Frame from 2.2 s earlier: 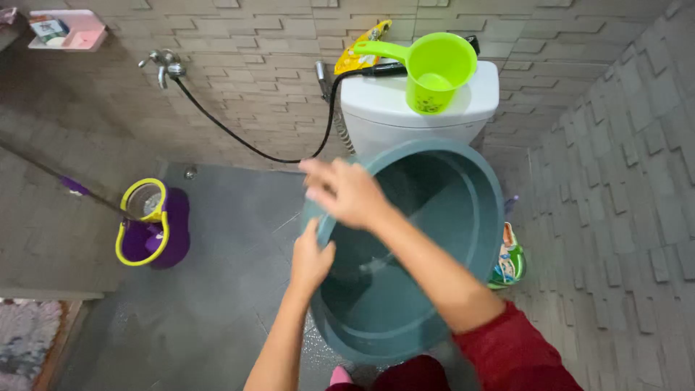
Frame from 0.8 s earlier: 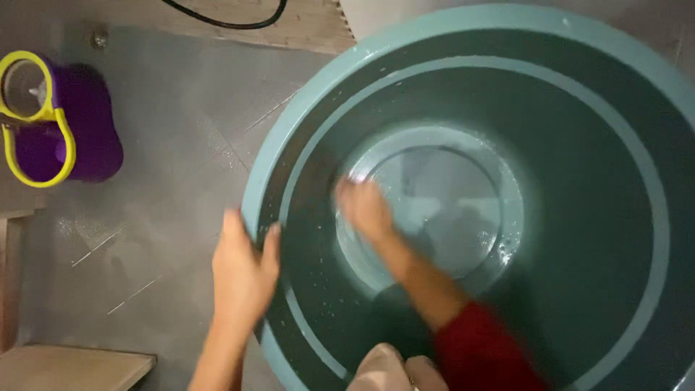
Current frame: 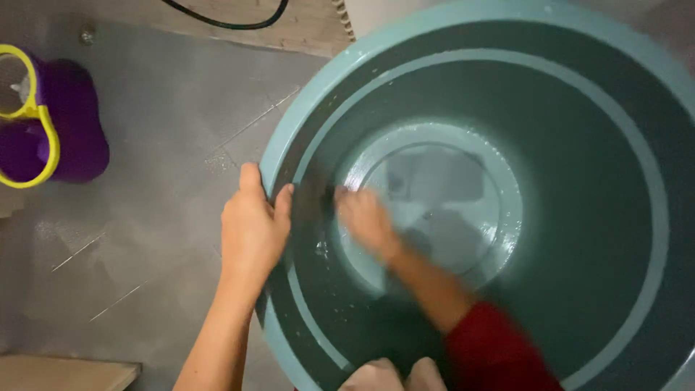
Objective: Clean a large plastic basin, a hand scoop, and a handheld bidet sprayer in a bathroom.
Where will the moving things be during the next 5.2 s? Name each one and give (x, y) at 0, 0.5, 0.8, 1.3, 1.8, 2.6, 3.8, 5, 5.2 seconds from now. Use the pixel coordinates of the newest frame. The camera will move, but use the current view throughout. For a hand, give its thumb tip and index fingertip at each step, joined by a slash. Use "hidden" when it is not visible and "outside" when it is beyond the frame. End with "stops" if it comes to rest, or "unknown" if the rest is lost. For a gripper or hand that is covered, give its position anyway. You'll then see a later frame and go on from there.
large teal plastic basin: (472, 215) (472, 207) (486, 195) (465, 200) (432, 245) (423, 263) (448, 225) (472, 210) (494, 195)
small wooden scrub brush: (344, 200) (501, 179) (367, 154) (490, 148) (341, 185) (282, 164) (492, 89) (471, 164) (367, 172)
left hand: (290, 189)/(265, 189) (291, 190)/(266, 191) (294, 184)/(266, 185) (293, 185)/(267, 186) (289, 199)/(268, 184) (289, 238)/(270, 227) (283, 183)/(235, 137) (294, 182)/(273, 145) (301, 171)/(279, 133)
right hand: (349, 208)/(342, 196) (485, 172)/(496, 162) (368, 174)/(366, 163) (484, 145)/(490, 139) (345, 165)/(354, 160) (272, 181)/(266, 163) (472, 103)/(482, 83) (476, 154)/(475, 152) (361, 186)/(360, 182)

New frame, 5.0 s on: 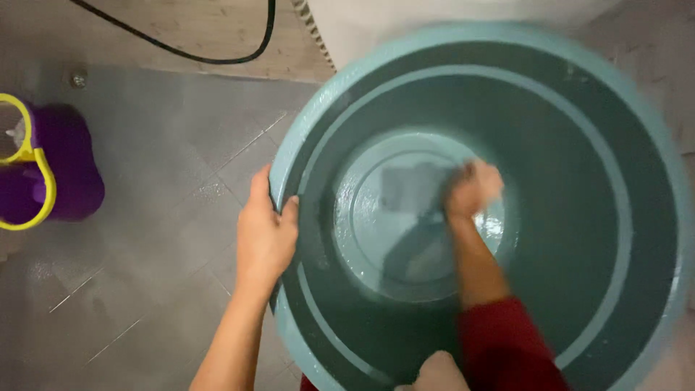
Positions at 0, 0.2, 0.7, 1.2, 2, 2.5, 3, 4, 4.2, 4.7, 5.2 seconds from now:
large teal plastic basin: (462, 223) (473, 210) (473, 217) (468, 230) (460, 235) (438, 251) (424, 229) stops
lime green hand scoop: outside outside outside outside outside outside (350, 163) (318, 235) (335, 212) (378, 137) (336, 80)
small wooden scrub brush: (469, 176) (367, 187) (404, 218) (357, 240) (496, 106) outside (627, 339) (290, 44) (375, 83) (481, 67) (538, 82)
left hand: (293, 199)/(273, 165) (300, 189)/(278, 153) (300, 186)/(284, 154) (307, 188)/(293, 153) (290, 181)/(270, 149) (275, 226)/(247, 172) (219, 63)/(189, 9) (203, 119)/(235, 137) (228, 142)/(244, 153) (206, 138)/(286, 123) (211, 98)/(246, 74)
right hand: (473, 166)/(472, 164) (362, 201)/(360, 197) (397, 235)/(386, 221) (356, 247)/(340, 234) (479, 116)/(524, 43) (425, 39)/outside (653, 330)/(480, 208) (285, 63)/outside (361, 18)/outside (499, 42)/(460, 7) (576, 47)/outside

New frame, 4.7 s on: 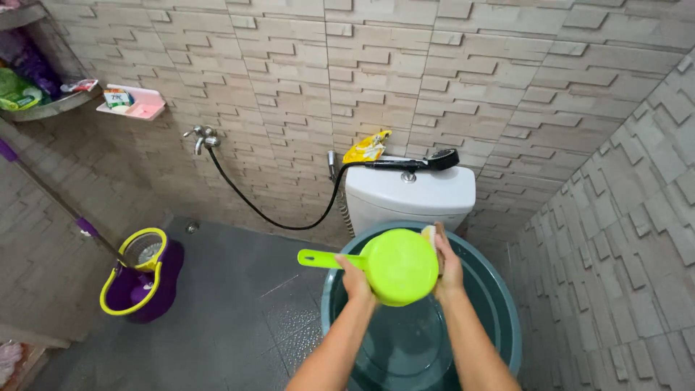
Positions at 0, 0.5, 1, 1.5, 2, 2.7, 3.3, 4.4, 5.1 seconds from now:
lime green hand scoop: (400, 267) (397, 240) (409, 265) (396, 254) (413, 238) (416, 230) (406, 247) (392, 253) (408, 258)
small wooden scrub brush: (433, 243) (443, 246) (431, 228) (423, 253) (410, 265) (427, 256) (464, 245) (420, 260) (403, 292)
left hand: (338, 257)/(364, 257) (366, 240)/(369, 237) (373, 242)/(379, 246) (361, 237)/(372, 238) (382, 238)/(393, 235) (387, 234)/(399, 225) (386, 244)/(389, 240) (405, 270)/(405, 259) (371, 187)/(371, 175)
right hand: (436, 237)/(427, 228) (446, 239)/(467, 223) (430, 236)/(435, 210) (422, 266)/(424, 239) (402, 282)/(401, 255) (430, 250)/(449, 233) (476, 236)/(486, 224) (412, 267)/(416, 247) (389, 303)/(411, 276)

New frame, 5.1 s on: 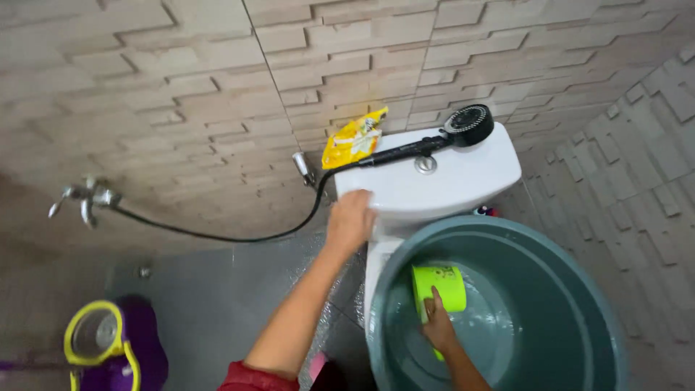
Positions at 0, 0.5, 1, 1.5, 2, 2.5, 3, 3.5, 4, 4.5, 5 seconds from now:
lime green hand scoop: (439, 289) (372, 275) stops
small wooden scrub brush: (428, 308) (441, 203) (378, 168) (426, 147) (398, 152) (400, 152) (425, 148) (423, 150) (368, 176) (361, 181) (382, 175)
black handheld sprayer with hose: (424, 147) (415, 157) (424, 160) (399, 156) (409, 147) (409, 147) (399, 159) (400, 165) (395, 167) (379, 171) (364, 189)
left hand: (376, 214)/(371, 197) (355, 178)/(353, 173) (356, 179)/(354, 173) (344, 170)/(346, 158) unknown
right hand: (417, 327)/(433, 285) (429, 205)/(446, 199) (384, 176)/(384, 159) (408, 156)/(414, 138) (392, 162)/(400, 142) (387, 158)/(392, 143) (413, 157)/(424, 138) (406, 159)/(413, 142) (364, 181)/(368, 162) (353, 190)/(354, 171) (361, 192)/(362, 172)

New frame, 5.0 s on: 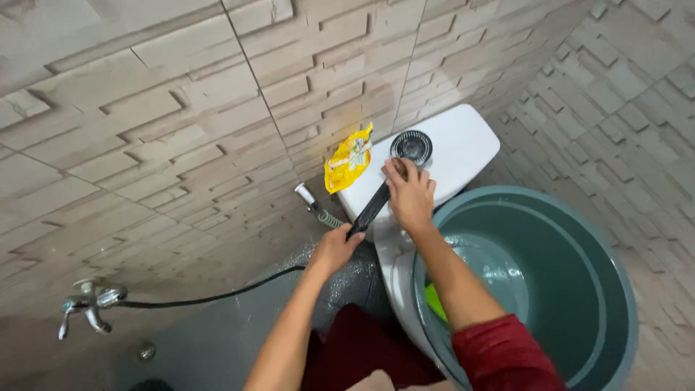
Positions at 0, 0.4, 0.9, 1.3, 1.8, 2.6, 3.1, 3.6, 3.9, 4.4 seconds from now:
small wooden scrub brush: (399, 169) (393, 172) (417, 159) (407, 157) (396, 173) (433, 156) (411, 184) (428, 147) (409, 152) (393, 172)
left hand: (360, 236)/(354, 235) (361, 235)/(358, 239) (361, 237)/(354, 244) (359, 235)/(351, 234) (347, 237)/(338, 232) (349, 240)/(340, 233) (349, 240)/(345, 234) (351, 241)/(346, 237) (348, 241)/(343, 236) (346, 239)/(336, 233)
right hand: (383, 193)/(376, 174) (383, 191)/(380, 171) (403, 174)/(401, 153) (397, 179)/(391, 158) (396, 179)/(387, 162) (417, 178)/(413, 156) (410, 190)/(406, 169) (414, 166)/(410, 147) (401, 172)/(392, 154) (400, 180)/(390, 162)

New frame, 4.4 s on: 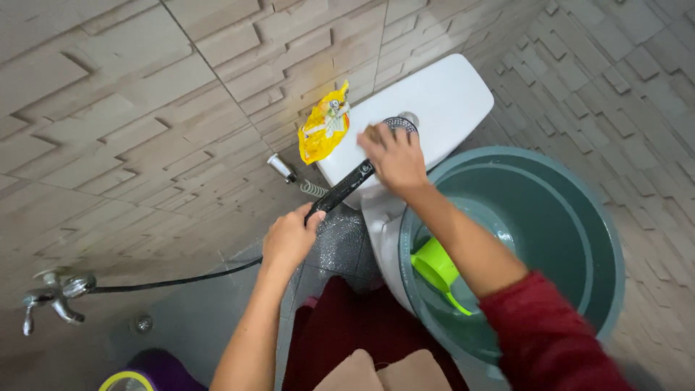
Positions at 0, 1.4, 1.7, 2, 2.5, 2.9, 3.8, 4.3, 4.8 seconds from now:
small wooden scrub brush: (374, 136) (392, 148) (387, 143) (375, 139) (398, 101) (395, 103) (410, 114) (363, 150) (381, 132)
black handheld sprayer with hose: (365, 169) (369, 163) (368, 163) (363, 170) (369, 161) (373, 163) (367, 165) (353, 177) (362, 144)
left hand: (322, 212)/(312, 204) (329, 216)/(321, 215) (331, 217)/(320, 213) (331, 215)/(320, 213) (328, 214)/(319, 212) (327, 214)/(315, 209) (327, 213)/(318, 215) (330, 232)/(324, 220) (335, 185)/(323, 185)
right hand: (382, 144)/(370, 124) (388, 159)/(384, 134) (390, 153)/(387, 133) (382, 146)/(374, 124) (386, 131)/(376, 108) (378, 129)/(371, 110) (390, 139)/(385, 116) (352, 170)/(346, 149) (380, 123)/(383, 104)

